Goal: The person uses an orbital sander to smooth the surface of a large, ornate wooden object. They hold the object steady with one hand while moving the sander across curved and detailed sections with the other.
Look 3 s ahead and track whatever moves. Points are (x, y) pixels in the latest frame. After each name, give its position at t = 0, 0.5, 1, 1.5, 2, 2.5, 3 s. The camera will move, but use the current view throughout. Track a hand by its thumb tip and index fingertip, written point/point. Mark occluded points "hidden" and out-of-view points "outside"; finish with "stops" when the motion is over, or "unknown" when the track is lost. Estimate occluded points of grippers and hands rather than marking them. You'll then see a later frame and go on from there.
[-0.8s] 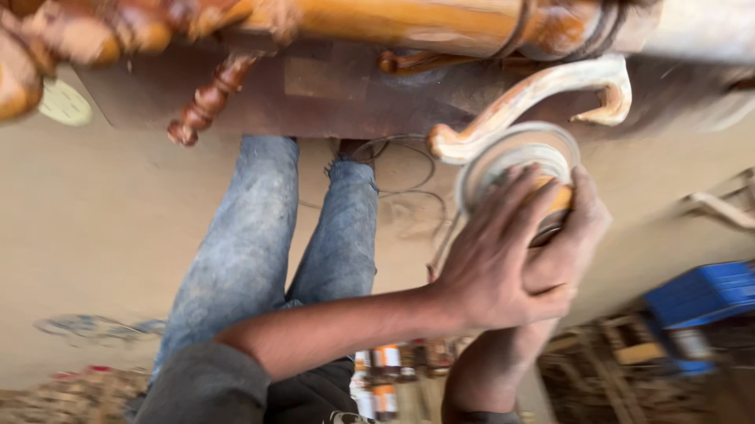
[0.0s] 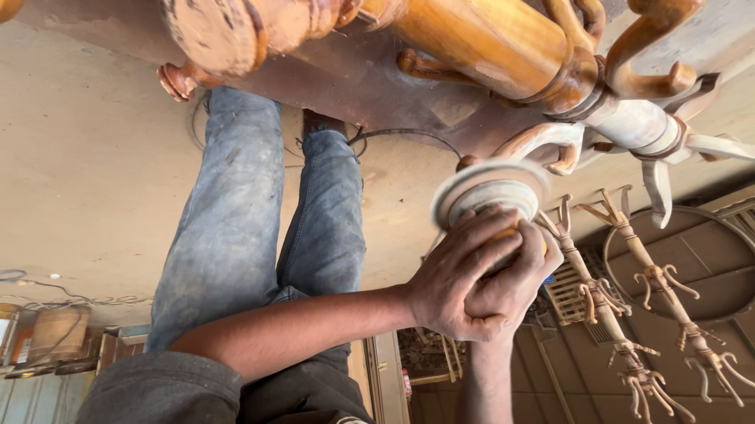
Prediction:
yellow orbital sander: (495, 218) (496, 206) (405, 218) (534, 200) (499, 246) (513, 200) (562, 165)
left hand: (510, 322)/(513, 234) (522, 273)/(552, 223) (387, 303)/(411, 254) (553, 300)/(541, 214) (521, 350)/(536, 281) (560, 305)/(553, 227) (611, 262)/(602, 181)
right hand: (479, 241)/(527, 223) (471, 243)/(513, 240) (374, 243)/(421, 239) (523, 216)/(576, 192) (475, 259)/(512, 229) (501, 234)/(541, 194) (565, 185)/(602, 140)

